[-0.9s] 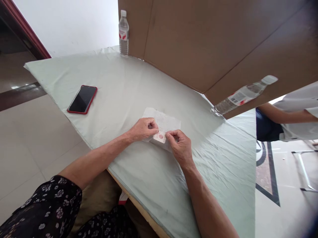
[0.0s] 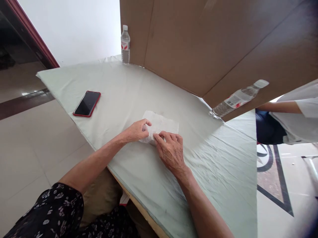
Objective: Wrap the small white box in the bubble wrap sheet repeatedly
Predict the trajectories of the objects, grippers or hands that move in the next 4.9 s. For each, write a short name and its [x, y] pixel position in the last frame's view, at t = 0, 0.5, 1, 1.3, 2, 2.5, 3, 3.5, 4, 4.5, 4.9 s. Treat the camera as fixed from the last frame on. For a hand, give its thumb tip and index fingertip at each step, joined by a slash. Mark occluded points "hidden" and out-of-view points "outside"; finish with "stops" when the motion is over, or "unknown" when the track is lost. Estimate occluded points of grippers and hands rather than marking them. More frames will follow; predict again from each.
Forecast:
bubble wrap sheet: [160, 126] [159, 127] [163, 127] [165, 127] [168, 132] [167, 133] [167, 131] [162, 127] [162, 129] [161, 127] [163, 131]
left hand: [148, 133]/[151, 126] [144, 135]/[138, 129] [149, 134]/[146, 131] [153, 134]/[150, 131] [157, 137]/[158, 138] [159, 137]/[159, 137] [159, 140]/[159, 140] [159, 138]/[160, 132] [158, 139]/[160, 135] [158, 139]/[164, 139] [158, 137]/[157, 126]
right hand: [158, 139]/[154, 136] [158, 139]/[154, 137] [157, 139]/[154, 138] [157, 139]/[155, 138] [179, 139]/[181, 133] [169, 139]/[180, 132] [168, 135]/[178, 127] [162, 143]/[165, 128] [170, 128]/[173, 125] [161, 118]/[164, 121] [166, 126]/[165, 128]

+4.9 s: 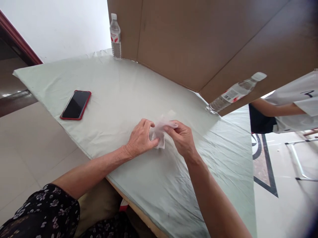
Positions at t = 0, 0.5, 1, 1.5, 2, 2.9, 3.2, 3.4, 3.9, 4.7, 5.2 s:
small white box with red logo: hidden [158, 147] [159, 145] [156, 142] [155, 142] [156, 140] [155, 139] stops
bubble wrap sheet: [161, 131] [157, 145] [159, 140] [157, 136] stops
left hand: [156, 137]/[155, 126] [152, 142]/[156, 138] [159, 139]/[152, 140] [156, 137]/[155, 123] [155, 136]/[157, 123] [156, 136]/[158, 127] [156, 132]/[156, 132] [156, 130]/[156, 133] [154, 131]/[156, 133] [150, 141]/[155, 121] [151, 142]/[158, 121]
right hand: [164, 126]/[164, 128] [158, 149]/[155, 143] [161, 133]/[162, 137] [156, 140]/[156, 131] [159, 135]/[159, 128] [156, 120]/[156, 116] [160, 128]/[160, 129] [159, 132]/[158, 133] [159, 141]/[163, 129] [154, 148]/[165, 123] [155, 144]/[163, 126]

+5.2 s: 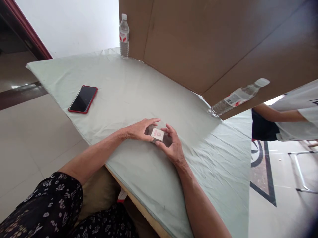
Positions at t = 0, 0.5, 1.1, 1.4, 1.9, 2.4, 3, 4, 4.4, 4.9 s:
bubble wrap sheet: [158, 136] [158, 136] [158, 136] [157, 135] [158, 135] [157, 136] [154, 135] [160, 131] [158, 127] [154, 137]
left hand: [152, 139]/[160, 120] [150, 140]/[160, 121] [152, 141]/[159, 121] [152, 139]/[161, 122] [152, 137]/[163, 121] [156, 141]/[162, 117] [157, 130]/[159, 125] [146, 122]/[146, 123] [139, 115]/[142, 112] [152, 120]/[157, 127]
right hand: [156, 141]/[165, 124] [155, 143]/[164, 124] [163, 137]/[163, 131] [161, 135]/[161, 131] [166, 125]/[163, 126] [171, 113]/[169, 115] [183, 110]/[180, 112] [173, 130]/[173, 129] [181, 128]/[186, 122] [163, 147]/[159, 151]

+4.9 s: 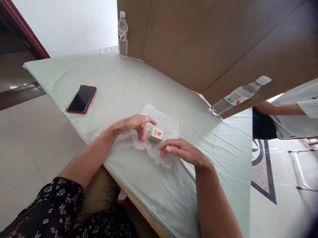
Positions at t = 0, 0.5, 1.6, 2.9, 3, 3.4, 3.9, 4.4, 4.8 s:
small white box with red logo: [157, 135] [158, 135] [197, 137] [159, 133] [158, 133] [157, 133] stops
left hand: [151, 120]/[157, 126] [148, 135]/[157, 122] [149, 146]/[156, 122] [145, 128]/[153, 120] [145, 128]/[152, 120] [144, 128]/[152, 121] [144, 128]/[151, 121] [144, 129]/[151, 121] [142, 144]/[151, 138]
right hand: [163, 147]/[159, 151] [155, 140]/[159, 125] [161, 155]/[162, 129] [160, 140]/[161, 125] [160, 139]/[160, 128] [158, 139]/[158, 128] [157, 140]/[157, 129] stops

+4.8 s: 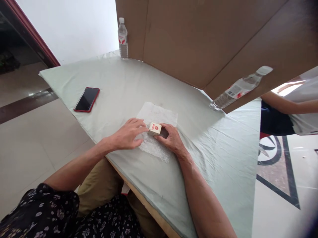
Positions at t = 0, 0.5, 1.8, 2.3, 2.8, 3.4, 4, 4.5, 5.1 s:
bubble wrap sheet: [156, 132] [155, 131] [159, 122] [159, 124] [159, 120] [155, 120] [156, 120] [157, 119] [162, 120]
left hand: [140, 138]/[149, 132] [141, 141]/[143, 143] [156, 128]/[151, 130] [155, 128]/[152, 128] [153, 128]/[153, 128] [140, 121]/[136, 118] [146, 125]/[139, 125] [145, 128]/[144, 125] [151, 125]/[151, 124]
right hand: [154, 135]/[155, 125] [155, 135]/[156, 124] [164, 130]/[167, 134] [167, 129]/[167, 130] [156, 132]/[154, 132] [152, 133]/[150, 128] [152, 134]/[150, 128] [152, 133]/[150, 129] [153, 134]/[153, 131]

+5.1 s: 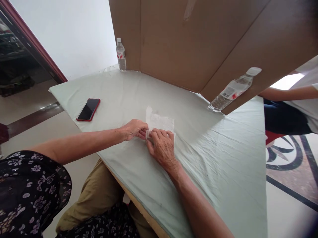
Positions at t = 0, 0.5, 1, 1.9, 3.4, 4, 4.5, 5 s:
bubble wrap sheet: [160, 125] [161, 129] [162, 130] [155, 125] [155, 128] [157, 128] [158, 125] [156, 143]
left hand: [147, 130]/[147, 129] [150, 136]/[153, 136] [153, 140]/[157, 138] [154, 138]/[159, 128] [155, 139]/[160, 130] [155, 139]/[158, 137] [154, 139]/[156, 132] [152, 141]/[154, 136]
right hand: [150, 139]/[149, 136] [171, 136]/[171, 134] [167, 136]/[177, 128] [158, 139]/[158, 126] [159, 128]/[157, 121] [156, 122]/[163, 118] [156, 121]/[157, 122] [156, 144]/[153, 139]

